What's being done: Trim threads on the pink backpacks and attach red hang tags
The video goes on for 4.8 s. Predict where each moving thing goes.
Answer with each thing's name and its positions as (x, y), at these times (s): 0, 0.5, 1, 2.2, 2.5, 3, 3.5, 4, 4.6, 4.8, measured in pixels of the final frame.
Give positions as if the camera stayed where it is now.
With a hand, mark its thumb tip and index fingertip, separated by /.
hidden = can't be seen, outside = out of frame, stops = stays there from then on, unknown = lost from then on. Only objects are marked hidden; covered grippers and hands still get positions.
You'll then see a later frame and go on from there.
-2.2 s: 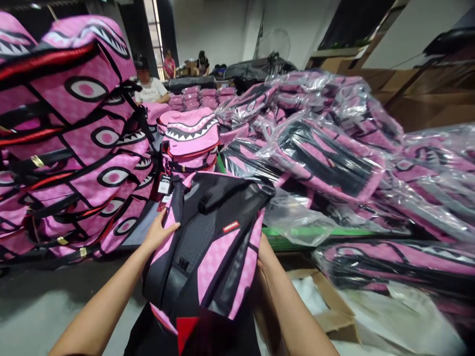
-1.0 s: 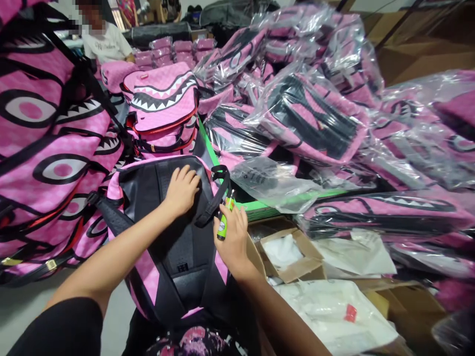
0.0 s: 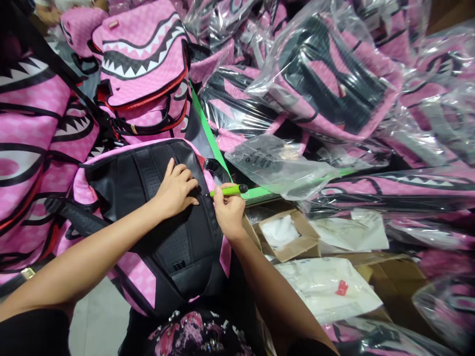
pink and black shark backpack: (152, 225) (150, 223) (149, 219) (158, 271) (170, 260) (175, 251) (172, 249) (169, 243) stops
green thread trimmer: (229, 191) (223, 188) (221, 187) (217, 252) (182, 234) (191, 239) (188, 227) (179, 219) stops
left hand: (197, 202)/(194, 189) (197, 200)/(192, 196) (197, 199)/(193, 196) (180, 248)/(164, 231) (139, 218)/(137, 209) (167, 213)/(172, 171) (168, 208)/(170, 173) stops
right hand: (215, 186)/(214, 192) (207, 187)/(207, 195) (205, 187)/(208, 197) (192, 242)/(179, 234) (175, 231)/(165, 225) (177, 239)/(171, 228) (174, 227)/(171, 219) (174, 223)/(169, 218) stops

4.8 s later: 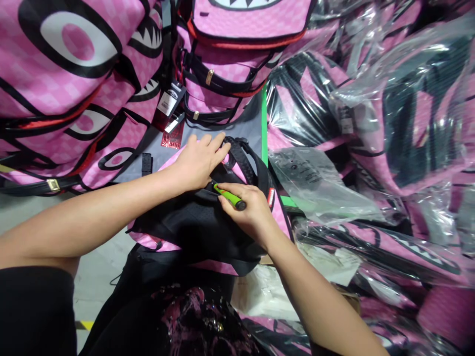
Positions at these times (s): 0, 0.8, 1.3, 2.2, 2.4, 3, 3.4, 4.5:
green thread trimmer: (230, 197) (228, 198) (202, 200) (198, 199) (197, 198) (192, 195) stops
left hand: (211, 176)/(230, 144) (210, 176)/(229, 144) (181, 189)/(206, 137) (169, 176)/(193, 132) (169, 175)/(194, 129) (170, 175)/(193, 133) stops
right hand: (223, 197)/(216, 189) (220, 196)/(215, 189) (198, 199)/(194, 190) (187, 196)/(182, 188) stops

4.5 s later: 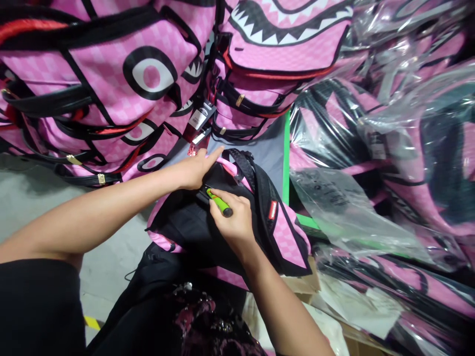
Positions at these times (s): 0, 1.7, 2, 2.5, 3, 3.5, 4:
pink and black shark backpack: (224, 220) (217, 226) (247, 239) (241, 244) (225, 229) (220, 234) (224, 232)
green thread trimmer: (220, 203) (443, 289) (429, 294) (296, 227) (217, 196) (205, 187) (205, 202)
red hang tag: hidden (393, 268) (346, 260) (253, 202) hidden hidden hidden
left hand: (198, 179)/(225, 146) (205, 172)/(227, 147) (240, 180)/(248, 146) (223, 218)/(221, 194) (192, 200)/(184, 181) (192, 199)/(186, 185) (194, 203)/(186, 187)
right hand: (212, 200)/(209, 191) (419, 262)/(418, 276) (373, 261)/(361, 254) (276, 208)/(267, 203) (222, 197)/(215, 197) (208, 191)/(199, 185) (216, 197)/(207, 195)

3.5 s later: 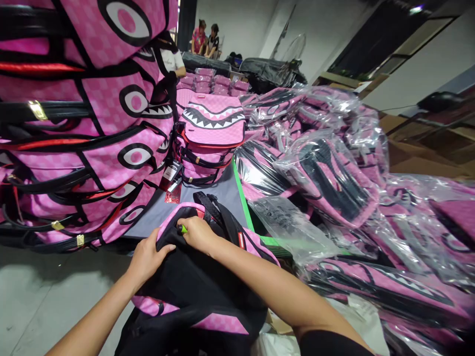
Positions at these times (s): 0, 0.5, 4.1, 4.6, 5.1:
pink and black shark backpack: (202, 272) (206, 268) hidden (216, 105) (216, 105)
pink and black shark backpack: (212, 122) (212, 122) hidden (214, 240) (198, 227)
green thread trimmer: (182, 228) (184, 242) hidden (191, 238) (254, 243)
right hand: (185, 232)/(177, 228) (192, 236)/(185, 235) unknown

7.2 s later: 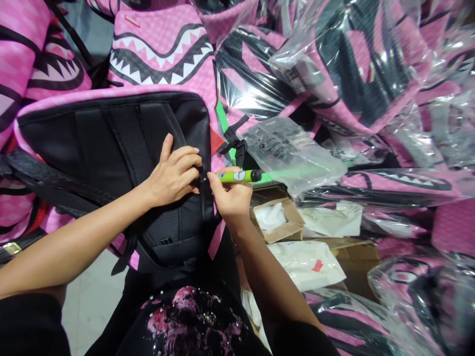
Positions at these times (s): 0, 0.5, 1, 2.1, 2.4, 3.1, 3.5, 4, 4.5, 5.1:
pink and black shark backpack: (122, 176) (126, 172) (126, 168) (130, 175) (136, 200) (173, 238) (171, 230) (168, 230) (161, 225) (159, 225)
green thread trimmer: (237, 176) (236, 170) (232, 167) (231, 173) (265, 219) (199, 212) (202, 212) (192, 192) (182, 192) (182, 192)
left hand: (200, 185)/(193, 178) (200, 185)/(193, 178) (200, 185)/(195, 179) (199, 179)/(193, 170) (207, 207)/(188, 181) (159, 174)/(164, 130) (168, 192)/(185, 138) (165, 180)/(165, 133) (162, 177)/(162, 137) (159, 176)/(159, 138)
right hand: (209, 175)/(214, 180) (207, 172)/(211, 182) (205, 171)/(211, 186) (209, 171)/(214, 175) (239, 203)/(243, 179) (181, 200)/(173, 190) (183, 210)/(180, 189) (178, 198)/(172, 192) (176, 196)/(166, 193) (176, 196)/(166, 194)

